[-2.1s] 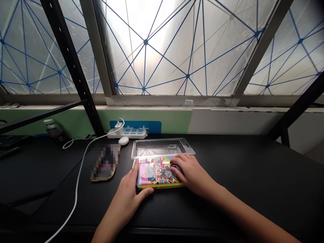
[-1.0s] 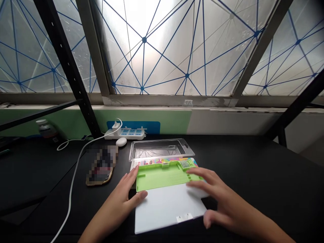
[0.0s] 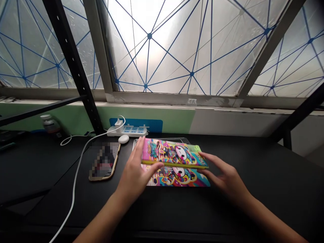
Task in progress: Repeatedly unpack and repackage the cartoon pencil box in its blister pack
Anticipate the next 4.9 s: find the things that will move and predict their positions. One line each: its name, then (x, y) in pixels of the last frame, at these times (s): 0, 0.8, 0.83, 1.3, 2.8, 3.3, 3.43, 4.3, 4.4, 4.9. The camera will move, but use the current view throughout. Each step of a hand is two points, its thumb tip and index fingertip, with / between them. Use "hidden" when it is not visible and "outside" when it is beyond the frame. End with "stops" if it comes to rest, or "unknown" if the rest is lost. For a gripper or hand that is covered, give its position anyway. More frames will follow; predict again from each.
cartoon pencil box: (172, 154) (162, 148) (162, 148) (159, 147) (152, 152) (154, 152) (154, 152) (168, 156) (168, 156) (170, 159)
clear plastic blister tray: (161, 140) (161, 140) (161, 140) (163, 146) (155, 149) (159, 149) (159, 149) (172, 151) (171, 152) (169, 155)
printed cartoon backing card: (172, 176) (172, 176) (172, 176) (171, 173) (205, 165) (213, 159) (213, 160) (206, 166) stops
left hand: (159, 161)/(144, 137) (153, 149)/(149, 139) (154, 149)/(149, 138) (176, 147)/(171, 138) (160, 154)/(160, 153) (160, 154)/(162, 151) (160, 155)/(162, 151) (162, 142)/(163, 140) (156, 137)/(157, 137) (146, 136)/(152, 138)
right hand: (201, 168)/(198, 153) (183, 151)/(179, 146) (183, 152)/(179, 146) (171, 196)/(161, 165) (194, 149)/(196, 149) (193, 146)/(194, 148) (194, 146)/(195, 148) (187, 148)/(189, 152) (190, 148)/(192, 152) (189, 158)/(188, 150)

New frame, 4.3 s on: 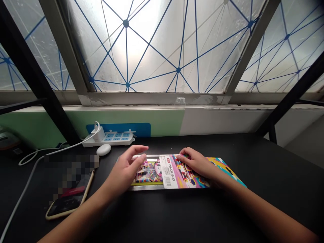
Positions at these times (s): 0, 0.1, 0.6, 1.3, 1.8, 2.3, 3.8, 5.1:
cartoon pencil box: (154, 171) (154, 172) (157, 174) (158, 165) (158, 159) (158, 168) (154, 165) hidden
clear plastic blister tray: (154, 173) (154, 174) (157, 176) (158, 164) (159, 156) (159, 168) (156, 166) hidden
printed cartoon backing card: (200, 172) (203, 170) (201, 172) (170, 172) (163, 169) (161, 182) (158, 168) (163, 160)
left hand: (146, 154)/(148, 150) (138, 147)/(140, 146) (127, 147)/(136, 148) (144, 160)/(144, 153) (146, 163)/(141, 162) (155, 184)/(151, 162) (151, 179)/(152, 151) (153, 175)/(153, 170)
right hand: (177, 155)/(180, 159) (181, 155)/(184, 158) (181, 168)/(179, 157) (168, 164)/(169, 154) (179, 162)/(185, 159) (176, 181)/(161, 164) (168, 180)/(166, 152) (167, 177)/(160, 168)

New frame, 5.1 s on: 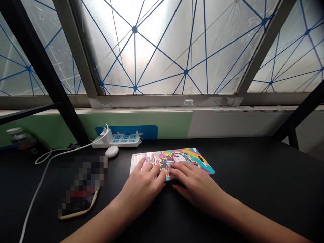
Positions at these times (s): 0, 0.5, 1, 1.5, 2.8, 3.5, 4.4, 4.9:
cartoon pencil box: hidden hidden (157, 168) (155, 166) (159, 161) (159, 163) (158, 162) (171, 195)
clear plastic blister tray: hidden hidden (158, 172) (157, 170) (162, 166) (159, 167) (160, 170) (160, 170)
printed cartoon backing card: (171, 164) (173, 165) (202, 165) (209, 164) (167, 202) (169, 205) stops
left hand: (162, 180)/(162, 175) (163, 181)/(156, 156) (163, 181)/(158, 159) (158, 176)/(150, 160) (154, 171)/(152, 157) (155, 191)/(152, 157) (147, 164)/(144, 147) (136, 206)/(152, 198)
right hand: (176, 183)/(169, 173) (178, 197)/(167, 172) (178, 186)/(173, 160) (188, 185)/(177, 163) outside/(129, 210) (172, 160)/(172, 154) (174, 167)/(176, 154) (212, 202)/(198, 193)

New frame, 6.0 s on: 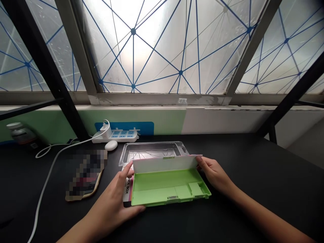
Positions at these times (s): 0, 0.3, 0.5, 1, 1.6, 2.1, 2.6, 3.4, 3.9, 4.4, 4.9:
cartoon pencil box: (170, 184) (166, 181) (166, 182) (166, 180) (162, 181) (159, 177) (160, 180) (164, 178) (160, 146) (156, 147) (156, 150)
left hand: (137, 201)/(131, 162) (136, 192)/(135, 175) (135, 191)/(135, 175) (136, 191)/(137, 171) (134, 198)/(133, 163) (133, 196)/(130, 159) (128, 187)/(134, 168) (127, 181)/(131, 162) (144, 153)/(132, 132) (140, 152)/(135, 139) (148, 152)/(146, 143)
right hand: (196, 156)/(191, 169) (203, 181)/(186, 166) (197, 195)/(186, 166) (190, 169)/(191, 172) (179, 169)/(177, 164) (158, 166)/(157, 166) (177, 223)/(172, 200) (195, 184)/(191, 160) (189, 156)/(187, 140) (176, 154)/(176, 142) (172, 168)/(169, 150)

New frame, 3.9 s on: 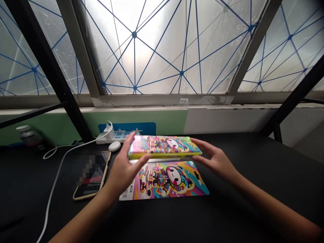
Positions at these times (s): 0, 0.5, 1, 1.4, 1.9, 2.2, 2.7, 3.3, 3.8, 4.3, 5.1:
cartoon pencil box: (163, 146) (159, 147) (159, 150) (156, 151) (148, 152) (144, 152) (148, 160) (149, 164) (149, 164) (154, 165) (158, 164)
clear plastic blister tray: (159, 159) (159, 159) (159, 159) (158, 151) (150, 151) (146, 151) (154, 159) (154, 160) (155, 159) (154, 158) (145, 157)
printed cartoon backing card: (164, 180) (164, 180) (164, 180) (166, 178) (173, 186) (178, 201) (206, 167) (212, 164) (212, 165) (203, 168) (201, 165)
left hand: (148, 154)/(135, 134) (144, 153)/(138, 140) (151, 153)/(149, 144) (160, 151)/(156, 142) unknown
right hand: (192, 157)/(190, 140) (179, 154)/(178, 142) (175, 168)/(172, 151) (173, 211)/(159, 172) (168, 189)/(168, 170) (170, 181)/(177, 175) (194, 153)/(198, 156) (189, 153)/(192, 155) (189, 150)/(192, 151) (179, 151)/(183, 155) (173, 159)/(174, 152)

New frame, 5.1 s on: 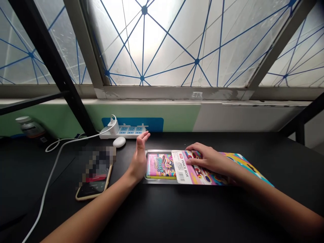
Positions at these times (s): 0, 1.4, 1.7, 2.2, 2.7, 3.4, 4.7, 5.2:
cartoon pencil box: (170, 166) hidden hidden (174, 149) (180, 159) (174, 163) (177, 158) (174, 162)
clear plastic blister tray: (170, 168) hidden hidden (175, 148) (181, 159) (175, 164) (178, 158) (175, 163)
printed cartoon backing card: (218, 168) (181, 164) (179, 161) (178, 159) (182, 167) (178, 177) (178, 145) (174, 155)
left hand: (137, 138)/(148, 131) (149, 145)/(144, 139) (146, 139)/(143, 136) (148, 138)/(153, 144) (169, 167)/(168, 150) (168, 173)/(167, 154) (170, 167)/(174, 143) (165, 163)/(170, 155)
right hand: (185, 159)/(185, 152) (193, 153)/(194, 152) (195, 151)/(197, 148) (200, 154)/(207, 153) (205, 165)/(201, 157) (196, 177)/(182, 159) (194, 168)/(194, 140) (193, 166)/(188, 158)

